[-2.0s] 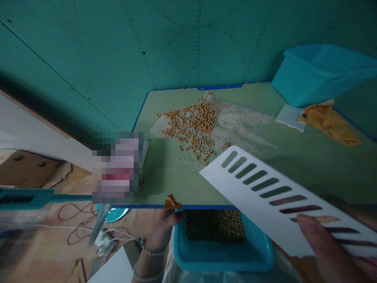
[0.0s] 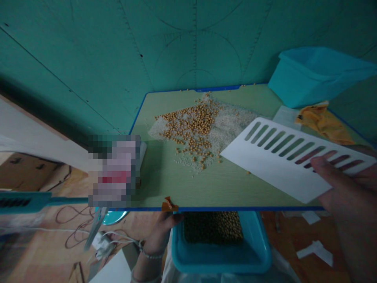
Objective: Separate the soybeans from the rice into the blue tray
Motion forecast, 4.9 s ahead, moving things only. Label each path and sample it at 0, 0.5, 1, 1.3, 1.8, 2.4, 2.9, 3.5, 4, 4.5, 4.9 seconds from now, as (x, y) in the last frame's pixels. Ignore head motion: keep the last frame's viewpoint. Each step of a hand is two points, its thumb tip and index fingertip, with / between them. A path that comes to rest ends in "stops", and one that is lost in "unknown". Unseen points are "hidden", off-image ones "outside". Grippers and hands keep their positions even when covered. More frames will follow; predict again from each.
white slotted plastic scraper: (295, 159) (277, 162) (268, 162) (268, 163) (257, 170) (244, 187) (265, 145) (242, 147) (242, 157) (239, 175) (233, 178)
right hand: (297, 156)/(320, 154) (290, 157)/(302, 155) (285, 156)/(294, 151) (285, 157)/(293, 151) (275, 160)/(282, 156) (260, 172)/(261, 173) (275, 140)/(285, 132) (253, 136)/(257, 129) (253, 145)/(257, 137) (254, 159)/(257, 157) (246, 163)/(248, 161)

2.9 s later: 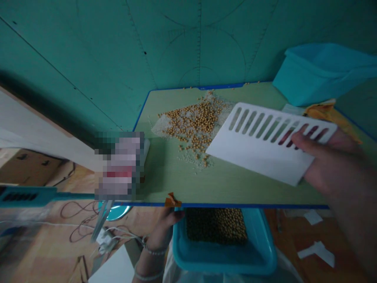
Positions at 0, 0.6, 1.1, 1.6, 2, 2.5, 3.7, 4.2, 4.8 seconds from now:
white slotted plastic scraper: (270, 142) (246, 144) (246, 154) (243, 171) (237, 174) (252, 147) (222, 127) (222, 135) (222, 143)
right hand: (281, 137)/(291, 129) (258, 133)/(262, 126) (258, 142)/(262, 135) (259, 156)/(262, 154) (251, 159)/(253, 158) (265, 136)/(273, 128) (230, 115)/(237, 111) (230, 123)/(237, 117) (229, 130)/(238, 126)

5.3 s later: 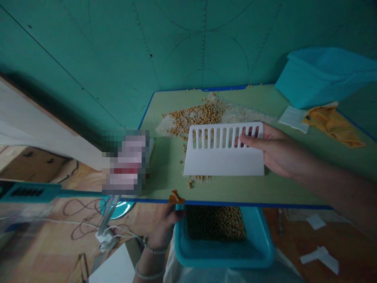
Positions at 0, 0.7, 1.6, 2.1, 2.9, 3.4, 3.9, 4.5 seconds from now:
white slotted plastic scraper: (225, 150) (223, 163) (222, 169) (223, 174) (236, 139) (231, 152) (229, 157) (228, 162)
right hand: (233, 139)/(242, 135) (233, 152)/(239, 145) (232, 156)/(236, 151) (232, 160)/(235, 156) (246, 127)/(252, 123) (241, 137)/(248, 136) (239, 144)/(246, 141) (238, 149)/(243, 145)

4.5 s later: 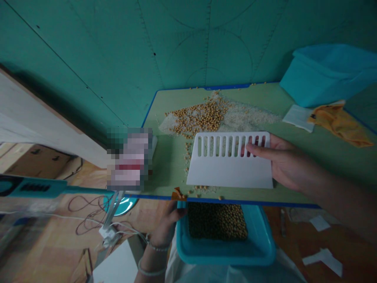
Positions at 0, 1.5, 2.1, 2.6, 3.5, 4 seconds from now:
white slotted plastic scraper: (231, 160) (221, 170) (222, 170) (247, 151) (230, 167) (237, 147)
blue tray with beans: (226, 233) (218, 232) stops
right hand: (241, 147)/(246, 143) (230, 154)/(234, 150) (231, 156)/(234, 152) (258, 138)/(266, 135) (241, 154)/(248, 149) (249, 135)/(258, 133)

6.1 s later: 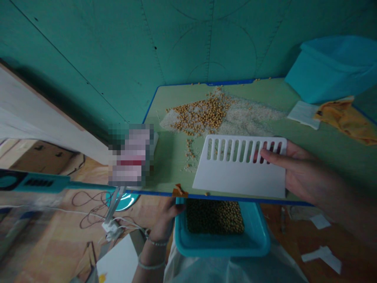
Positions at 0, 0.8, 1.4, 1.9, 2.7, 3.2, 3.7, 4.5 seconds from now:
white slotted plastic scraper: (242, 166) (239, 153) (238, 163) (241, 163) (238, 167) (239, 169) (236, 156) (239, 130)
soybeans mixed with rice: (203, 115) (203, 115) (203, 115) (203, 115) (203, 115) (203, 115) (203, 115) (194, 118)
right hand: (254, 151)/(256, 145) (251, 138)/(257, 137) (248, 149)/(252, 145) (251, 148)/(257, 144) (249, 153)/(252, 147) (249, 154)/(253, 150) (248, 141)/(257, 138) (251, 119)/(259, 112)

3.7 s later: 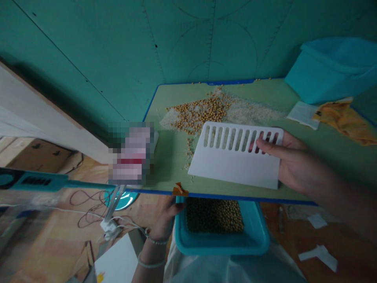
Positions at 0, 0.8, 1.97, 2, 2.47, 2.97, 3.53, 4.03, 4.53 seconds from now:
white slotted plastic scraper: (237, 155) (241, 129) (213, 129) (213, 129) (216, 142) (227, 151) (228, 168) (233, 172) (201, 158)
blue tray with beans: (222, 226) (221, 226) (220, 226) (218, 226) (192, 224) (198, 222) (215, 223) (210, 224) hidden
soybeans mixed with rice: (203, 113) (196, 116) (202, 115) (202, 115) (200, 112) (201, 113) stops
left hand: (184, 204)/(189, 188) (183, 204)/(187, 191) (180, 205)/(185, 190) (180, 205)/(184, 189) (159, 204)/(160, 198) (163, 199)/(164, 191) (175, 200)/(178, 185) (172, 200)/(175, 186) unknown
right hand: (250, 140)/(258, 137) (253, 118)/(261, 111) (219, 114)/(221, 108) (219, 114)/(220, 108) (223, 127)/(227, 120) (238, 138)/(246, 136) (241, 155)/(246, 153) (247, 158)/(252, 154) (212, 141)/(217, 140)

